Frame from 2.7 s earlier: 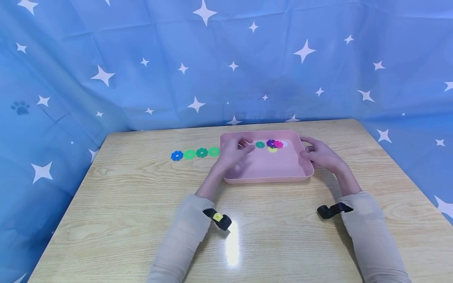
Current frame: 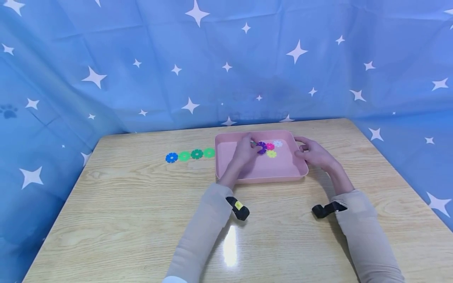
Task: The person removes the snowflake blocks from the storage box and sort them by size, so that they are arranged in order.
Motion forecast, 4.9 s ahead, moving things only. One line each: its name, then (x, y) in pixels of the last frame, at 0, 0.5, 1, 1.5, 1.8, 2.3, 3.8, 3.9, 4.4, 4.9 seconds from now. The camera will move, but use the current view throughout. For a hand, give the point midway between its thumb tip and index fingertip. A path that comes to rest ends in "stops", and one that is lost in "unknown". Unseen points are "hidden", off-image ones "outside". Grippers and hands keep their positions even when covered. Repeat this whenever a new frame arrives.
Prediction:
purple snowflake block: (261, 148) (257, 143) (242, 138) (217, 133) (202, 134) (178, 138) (158, 158) stops
left hand: (265, 145) (260, 141) (245, 136) (220, 131) (205, 132) (181, 136) (160, 156) stops

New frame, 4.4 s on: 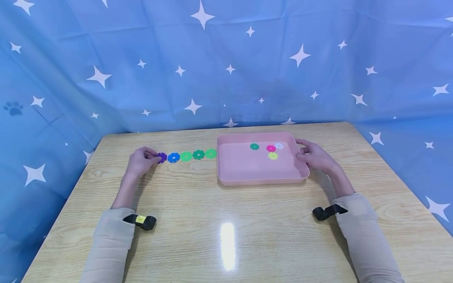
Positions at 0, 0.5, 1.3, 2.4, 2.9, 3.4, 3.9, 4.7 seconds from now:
left hand: (162, 157) (162, 157) (179, 147) (240, 146) (256, 148) (259, 148) stops

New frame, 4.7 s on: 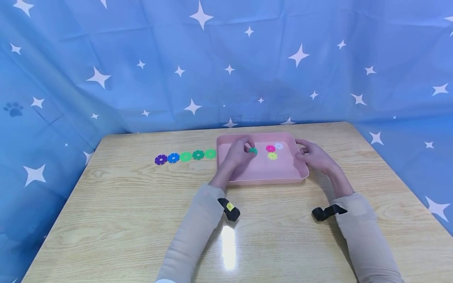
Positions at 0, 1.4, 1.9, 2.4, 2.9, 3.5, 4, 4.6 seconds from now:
small dark green snowflake block: (253, 151) (215, 140) (193, 146) (165, 150) (148, 157) (149, 159) stops
left hand: (260, 150) (220, 138) (198, 144) (169, 149) (152, 155) (152, 157) (153, 159) (152, 153)

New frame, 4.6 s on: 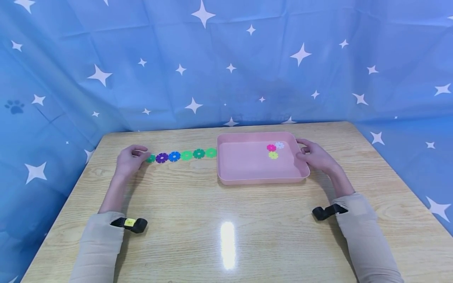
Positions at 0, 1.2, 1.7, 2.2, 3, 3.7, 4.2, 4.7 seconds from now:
yellow snowflake block: (273, 156) (273, 156) (273, 156) (273, 156) (273, 156) (272, 158) (269, 155) (258, 147)
left hand: (153, 152) (212, 144) (238, 147) (261, 154) (279, 156) (277, 157) (275, 153) (264, 146)

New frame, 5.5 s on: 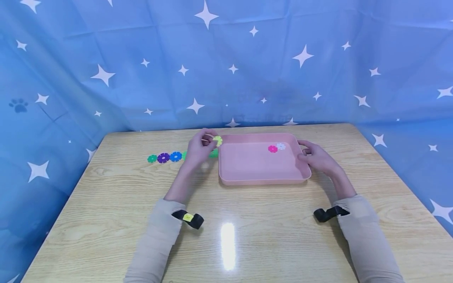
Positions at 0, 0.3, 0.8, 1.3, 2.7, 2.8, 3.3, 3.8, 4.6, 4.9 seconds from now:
yellow snowflake block: (218, 141) (199, 143) (165, 147) (141, 153) (143, 159) stops
left hand: (222, 139) (203, 141) (168, 145) (145, 152) (145, 157) (144, 157) (146, 147) (176, 142) (227, 142) (245, 148)

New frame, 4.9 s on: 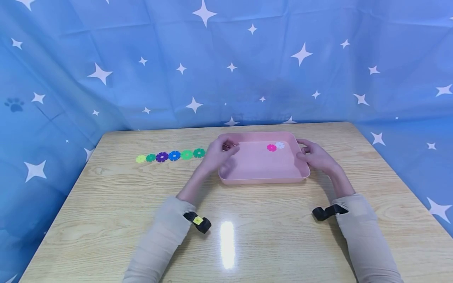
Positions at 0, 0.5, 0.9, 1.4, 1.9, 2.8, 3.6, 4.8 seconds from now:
hot pink snowflake block: (272, 148) (272, 148) (272, 148) (272, 147) (272, 149) (269, 155) (264, 153) (226, 133)
left hand: (244, 147) (263, 153) (273, 153) (278, 153) (279, 152) (276, 154) (269, 151) (230, 131)

